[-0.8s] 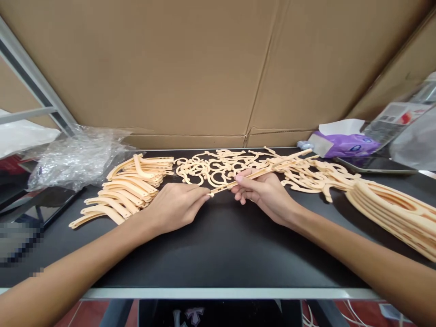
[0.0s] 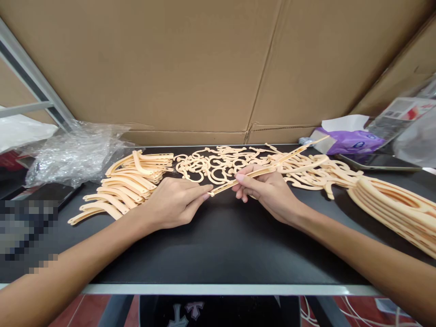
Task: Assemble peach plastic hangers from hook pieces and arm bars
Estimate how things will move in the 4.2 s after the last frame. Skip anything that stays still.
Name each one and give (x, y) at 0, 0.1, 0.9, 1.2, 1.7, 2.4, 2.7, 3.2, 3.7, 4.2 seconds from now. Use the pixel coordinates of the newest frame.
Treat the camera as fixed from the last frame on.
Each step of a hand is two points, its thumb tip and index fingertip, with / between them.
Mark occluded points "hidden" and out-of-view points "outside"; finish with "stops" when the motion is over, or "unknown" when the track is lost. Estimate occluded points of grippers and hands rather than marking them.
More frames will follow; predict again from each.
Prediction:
peach folding plastic hanger: (275, 166) (276, 165) (281, 163) (287, 163) (287, 164) (285, 165) (283, 164) (289, 166) stops

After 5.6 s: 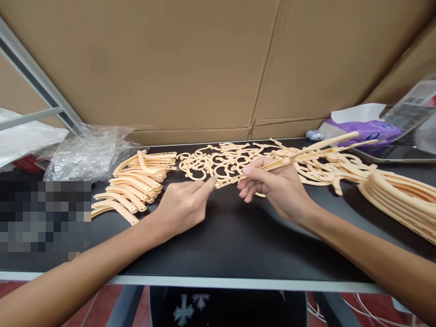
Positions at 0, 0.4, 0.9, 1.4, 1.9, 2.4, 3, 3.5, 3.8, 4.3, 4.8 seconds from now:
peach folding plastic hanger: (290, 159) (287, 161) (282, 160) (281, 157) (278, 157) (246, 136) (238, 134) (238, 139) (247, 146) (266, 125) (261, 127)
left hand: (203, 191)/(216, 181) (202, 191)/(215, 181) (202, 189)/(214, 180) (214, 188)/(215, 186) (216, 191)/(215, 187) (200, 176)/(199, 179) (194, 172)/(196, 168) (193, 175)/(196, 171) (198, 178)/(202, 172) (203, 181)/(205, 176) (190, 152)/(190, 159)
right hand: (241, 170)/(246, 176) (241, 172)/(245, 177) (241, 172)/(246, 178) (239, 170)/(243, 175) (237, 172)/(242, 178) (252, 148)/(249, 155) (287, 129)/(291, 125) (278, 132)/(267, 131) (271, 135)/(271, 142) (291, 127)/(294, 138) (284, 131)/(286, 142)

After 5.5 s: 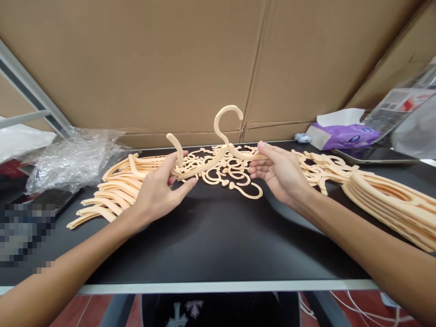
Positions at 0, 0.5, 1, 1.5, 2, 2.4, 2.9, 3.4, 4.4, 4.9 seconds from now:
peach folding plastic hanger: (228, 148) (225, 147) (222, 147) (206, 196) (206, 192) (208, 189) (215, 210) (215, 211) (290, 233) (351, 236)
left hand: (193, 180)/(186, 154) (187, 175)/(179, 166) (184, 160)/(177, 173) (179, 157)/(175, 171) (215, 214)/(204, 172) (205, 210)/(202, 170) (206, 227)/(214, 198) (204, 227)/(217, 205) (209, 227)/(217, 203) (211, 231)/(220, 205)
right hand: (255, 142)/(258, 152) (254, 144)/(256, 155) (252, 144)/(254, 155) (229, 169)/(227, 172) (220, 186)/(214, 185) (228, 177)/(225, 177) (224, 191)/(224, 197) (216, 216)/(220, 205) (297, 251)/(291, 216) (353, 251)/(351, 234)

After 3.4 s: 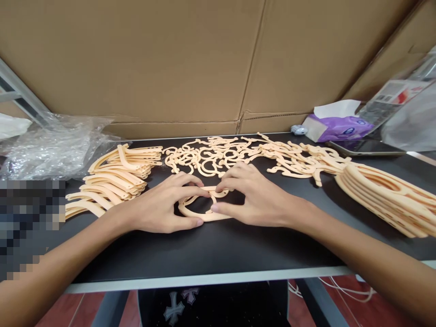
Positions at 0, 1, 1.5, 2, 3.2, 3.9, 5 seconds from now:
peach folding plastic hanger: (211, 204) (287, 224) (345, 224) (349, 207) (344, 205) stops
peach hanger arm bar: hidden hidden hidden hidden (125, 178) (168, 170) (213, 201)
left hand: (199, 220)/(213, 198) (205, 220)/(213, 196) (207, 224)/(216, 198) (207, 224)/(215, 197) (121, 185)/(137, 178) (164, 154)/(142, 143) (197, 204)/(196, 198)
right hand: (213, 209)/(215, 198) (292, 241)/(287, 207) (345, 239)/(343, 223) (347, 221)/(353, 225) (222, 184)/(224, 183) (235, 174)/(237, 176) (242, 169)/(235, 173)

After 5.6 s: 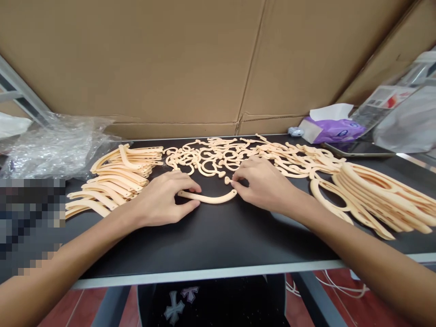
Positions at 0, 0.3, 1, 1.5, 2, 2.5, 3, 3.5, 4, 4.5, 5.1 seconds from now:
peach hanger arm bar: (208, 199) (208, 200) (183, 193) (183, 192) (184, 191) (185, 191) (185, 190) (185, 192) (186, 189) stops
peach hanger hook piece: (235, 183) (233, 179) (229, 172) (227, 174) (220, 178) stops
left hand: (197, 201)/(200, 195) (214, 213)/(219, 203) (206, 202)/(203, 205) (210, 203)/(207, 206) stops
right hand: (236, 180)/(235, 186) (231, 176)/(230, 181) (231, 173)/(223, 173) (221, 181)/(229, 157) (214, 196)/(219, 190) (215, 197)/(219, 189) (213, 200)/(219, 195) (214, 198)/(219, 194) (216, 199)/(219, 195) stops

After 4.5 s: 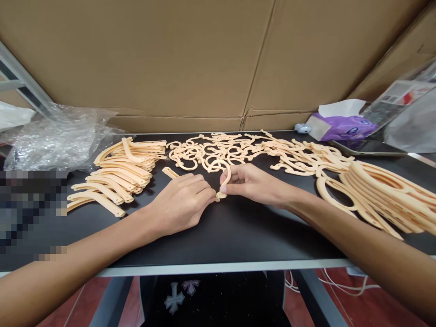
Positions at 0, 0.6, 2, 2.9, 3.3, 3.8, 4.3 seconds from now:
peach hanger hook piece: (227, 174) (227, 177) (223, 178) (226, 173) (233, 167) (233, 160) (234, 160)
peach hanger arm bar: (98, 197) (98, 197) (98, 197) (98, 197) (98, 197) (96, 201) (93, 204)
left hand: (213, 197)/(210, 201) (214, 197)/(209, 201) (213, 197)/(210, 203) (210, 193)/(207, 197) (207, 191)/(207, 189) (158, 179)/(168, 174) (115, 237)/(128, 217)
right hand: (220, 193)/(224, 190) (221, 192)/(225, 190) (222, 192)/(225, 195) (220, 189)/(222, 192) (219, 180)/(226, 182) (222, 176)/(226, 179) (222, 175)/(224, 178)

